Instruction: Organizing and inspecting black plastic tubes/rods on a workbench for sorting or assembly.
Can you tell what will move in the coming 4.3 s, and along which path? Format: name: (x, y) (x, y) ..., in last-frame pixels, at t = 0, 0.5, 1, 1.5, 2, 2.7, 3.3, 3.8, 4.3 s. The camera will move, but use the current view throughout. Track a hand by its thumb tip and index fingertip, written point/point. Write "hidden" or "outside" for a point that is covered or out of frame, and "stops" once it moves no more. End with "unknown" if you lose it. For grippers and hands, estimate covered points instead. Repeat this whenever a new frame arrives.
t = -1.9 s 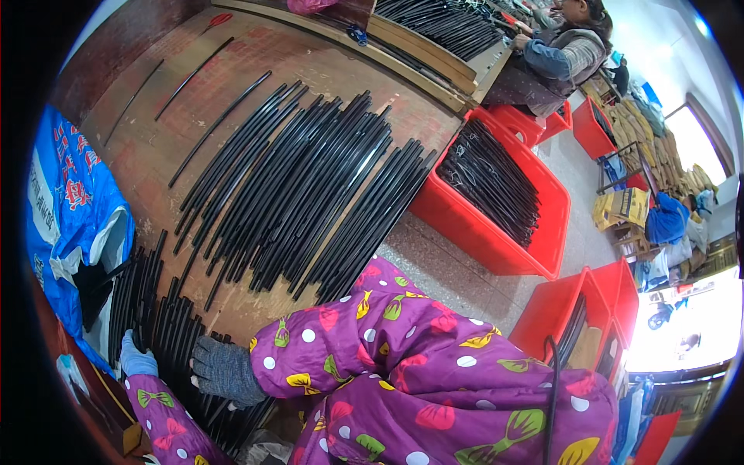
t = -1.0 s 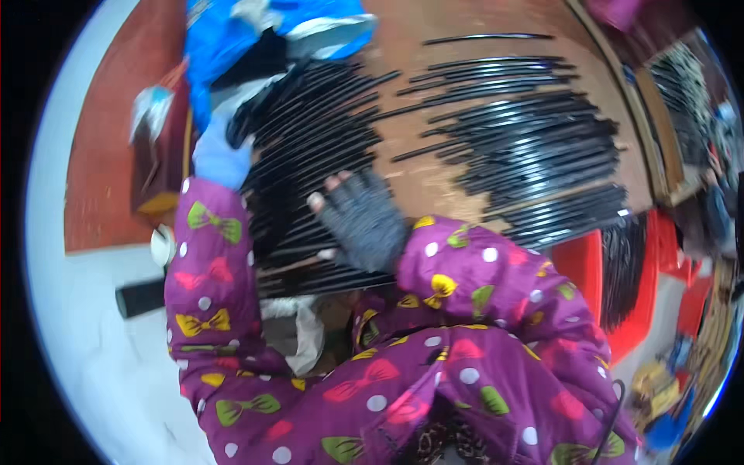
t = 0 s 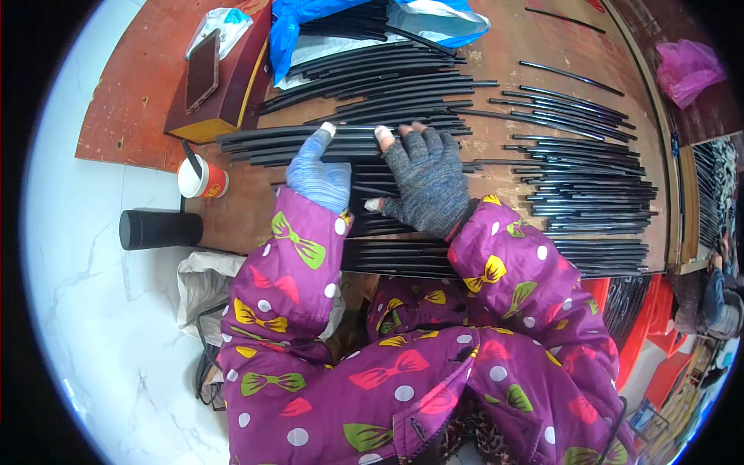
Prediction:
bundle of black tubes: (320, 142) (354, 137) hidden hidden hidden hidden hidden hidden hidden
bundle of black tubes: hidden hidden (342, 63) (339, 79) (355, 82) (342, 61) (354, 72) (356, 72) (376, 85)
left hand: (329, 131)/(324, 121) (387, 179)/(395, 172) (345, 101)/(342, 82) (348, 88)/(342, 72) (358, 90)/(364, 72) (355, 69)/(341, 53) (362, 86)/(351, 63) (379, 88)/(365, 69) (384, 102)/(373, 75)
right hand: (380, 203)/(387, 130) (397, 190)/(402, 128) (384, 213)/(393, 149) stops

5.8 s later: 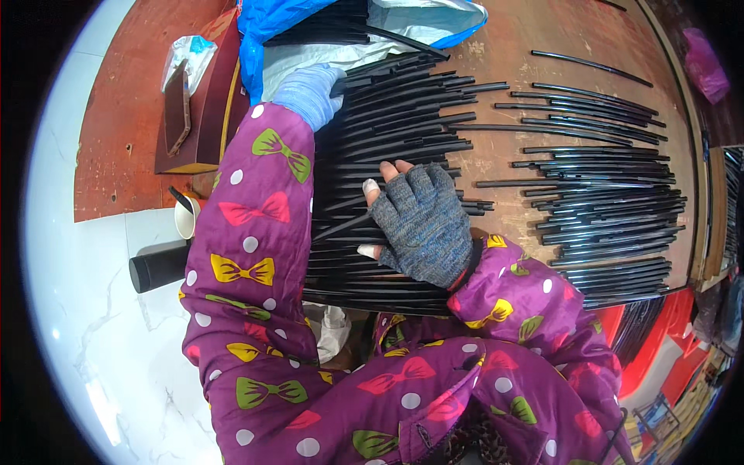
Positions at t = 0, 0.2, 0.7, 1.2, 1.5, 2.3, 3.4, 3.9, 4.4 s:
bundle of black tubes: (343, 84) (332, 79) (350, 80) (346, 62) (346, 71) (333, 88) (301, 172) (299, 168) hidden
left hand: (340, 97)/(337, 73) (340, 90)/(332, 65) (345, 95)/(342, 72) (349, 76)/(340, 48) (340, 87)/(332, 61) (331, 105)/(328, 75) (345, 235)/(333, 206) (381, 282)/(369, 218) (374, 237)/(360, 170)

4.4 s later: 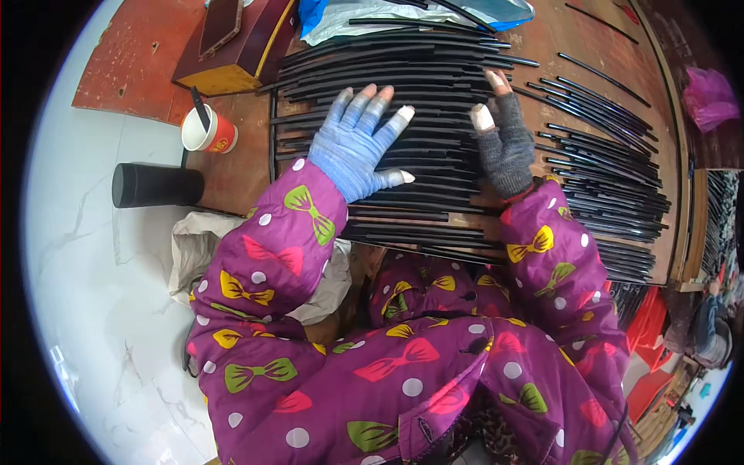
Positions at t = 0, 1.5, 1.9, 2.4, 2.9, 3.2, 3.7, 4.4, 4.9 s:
pile of matte black tubes: (389, 128) (385, 122) (387, 133) (388, 135) (388, 135) (388, 135) (389, 114) (395, 71) (402, 82)
matte black tube: (273, 137) (271, 129) (275, 166) (313, 189) (321, 189) (342, 220) (327, 176) (324, 141) (425, 199)
left hand: (404, 177)/(409, 106) (278, 120)/(261, 95) (271, 129)/(253, 105) (310, 198)/(321, 176) (316, 195)/(319, 167) (379, 233)/(381, 193) (366, 188)/(371, 163) (362, 151)/(375, 124) (407, 136)/(405, 110)
right hand: (463, 110)/(486, 72) (460, 226)/(464, 201) (463, 218)/(460, 197) (489, 159)/(498, 136) (511, 225)/(522, 205) (481, 242)/(493, 219) (454, 190)/(458, 166) (456, 155)/(461, 134) (490, 232)/(498, 216)

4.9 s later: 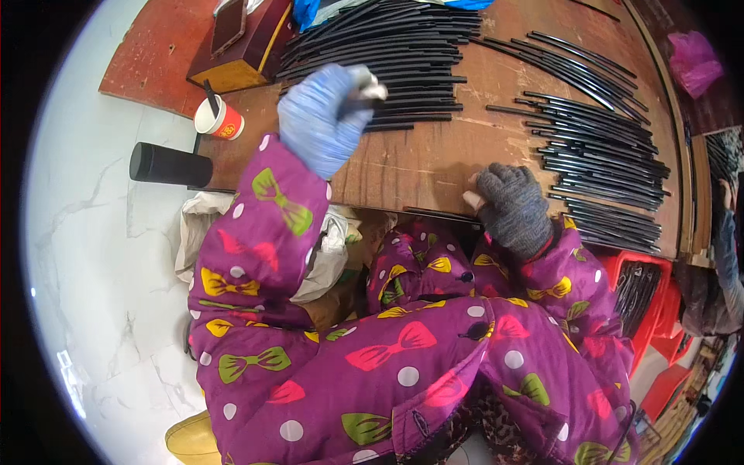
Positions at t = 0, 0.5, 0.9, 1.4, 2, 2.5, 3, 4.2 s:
pile of glossy black rods: (599, 153) (599, 153) (598, 169) (596, 160) (602, 139) stops
matte black tube: (355, 102) (396, 146) (394, 153) (380, 148) (379, 147) (407, 179) (418, 184) (432, 186)
glossy black rod: hidden hidden hidden hidden hidden (592, 183) (586, 201) (558, 210)
left hand: (378, 104)/(372, 81) (389, 149)/(382, 175) (409, 169)/(410, 150) (395, 157)/(399, 143) (400, 155)/(399, 140) (425, 182)/(428, 171) (432, 187)/(434, 177) (441, 194)/(445, 176)
right hand: (475, 198)/(480, 181) (538, 233)/(545, 224) (607, 224)/(615, 218) (611, 216)/(608, 201) (600, 224)/(606, 215) (615, 200)/(620, 188) (615, 204)/(609, 181) (589, 226)/(590, 213)

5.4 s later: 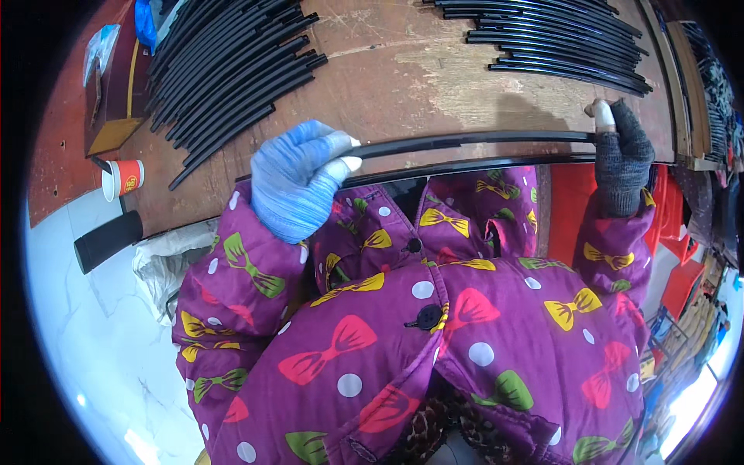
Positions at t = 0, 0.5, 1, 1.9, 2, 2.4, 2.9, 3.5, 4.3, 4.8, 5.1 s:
matte black tube: (360, 151) (405, 160) (419, 137) (390, 162) (388, 160) (397, 144) stops
glossy black rod: (529, 136) (508, 158) (528, 142) (572, 158) (570, 148) (535, 134) stops
matte black tube: hidden hidden hidden (223, 143) (223, 143) (221, 157) (264, 142) (296, 153) (322, 144) (343, 148) (350, 153)
glossy black rod: hidden hidden hidden (574, 82) (574, 82) (558, 86) (538, 87) (477, 124) (520, 123) (522, 133) (493, 155)
left hand: (348, 170)/(355, 151) (394, 172)/(390, 152) (350, 151)/(350, 132) (276, 180)/(279, 175) (281, 181)/(282, 173) (247, 146)/(238, 131) (286, 131)/(291, 113) (333, 151)/(335, 134) (342, 151)/(349, 129) (356, 159)/(359, 135) (408, 170)/(416, 145)
right hand: (600, 117)/(596, 98) (542, 135)/(543, 123) (594, 148)/(582, 136) (647, 162)/(645, 161) (644, 150)/(646, 144) (594, 100)/(589, 76) (583, 112)/(576, 86) (533, 142)/(519, 113) (574, 122)/(568, 109) (601, 126)/(585, 120) (525, 164)/(515, 147)

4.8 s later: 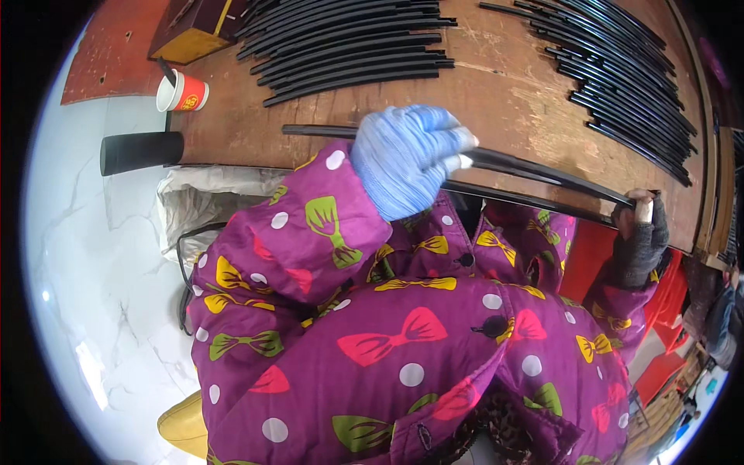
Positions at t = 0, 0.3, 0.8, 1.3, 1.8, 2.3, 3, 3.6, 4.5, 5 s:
matte black tube: (448, 146) (455, 154) (475, 133) (508, 154) (510, 152) (510, 144) (501, 146) (478, 161) (448, 161) (448, 161)
glossy black rod: (581, 185) (553, 196) (588, 178) (610, 191) (611, 185) (626, 179) (652, 203) (619, 199) (588, 194) (588, 194)
matte black tube: hidden hidden hidden hidden hidden hidden hidden (343, 85) (346, 92) (395, 116)
glossy black rod: hidden hidden hidden hidden hidden hidden hidden (639, 152) (627, 142) (578, 154)
left hand: (456, 160)/(468, 141) (496, 186)/(512, 167) (430, 131)/(433, 112) (366, 129)/(371, 123) (359, 137)/(369, 130) (352, 125)/(351, 124) (336, 124)/(340, 120) (346, 141)/(351, 132) (341, 101)/(343, 82) (377, 121)/(383, 106)
right hand: (647, 198)/(634, 190) (586, 211)/(580, 195) (647, 200)/(631, 191) (636, 197)/(625, 192) (628, 187)/(621, 187) (642, 181)/(634, 186) (672, 205)/(665, 203) (634, 193)/(639, 192) (647, 180)/(647, 152) (611, 192)/(613, 173)

